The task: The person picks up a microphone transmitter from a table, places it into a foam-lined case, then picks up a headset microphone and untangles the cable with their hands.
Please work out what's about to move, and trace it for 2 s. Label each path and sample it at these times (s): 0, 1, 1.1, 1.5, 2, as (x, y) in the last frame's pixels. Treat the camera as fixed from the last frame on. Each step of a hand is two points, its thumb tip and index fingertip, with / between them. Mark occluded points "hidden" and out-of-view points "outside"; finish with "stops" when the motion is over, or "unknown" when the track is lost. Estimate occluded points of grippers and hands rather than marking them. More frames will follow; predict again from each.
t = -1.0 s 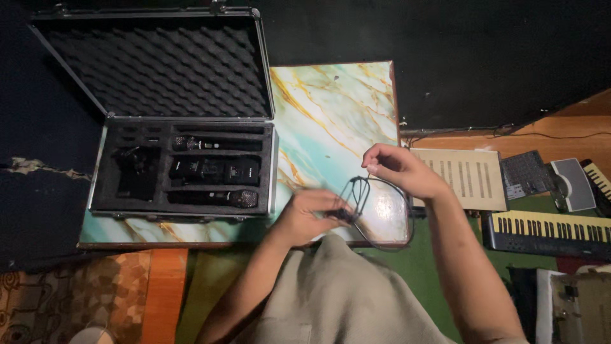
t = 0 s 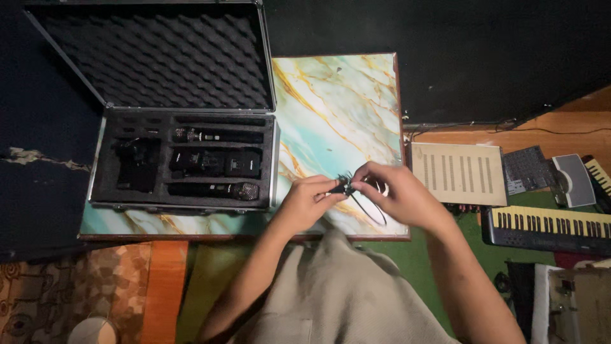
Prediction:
black headset microphone with cable: (351, 194) (342, 192) (340, 190) (339, 189) (329, 181)
left hand: (339, 199)/(341, 183) (325, 169)/(335, 174) (323, 168)/(334, 172) (316, 171)/(316, 170) (310, 170)/(315, 169)
right hand: (356, 188)/(358, 185) (374, 197)/(340, 163) (363, 215)/(343, 163) (354, 181)/(336, 172) (345, 190)/(339, 177)

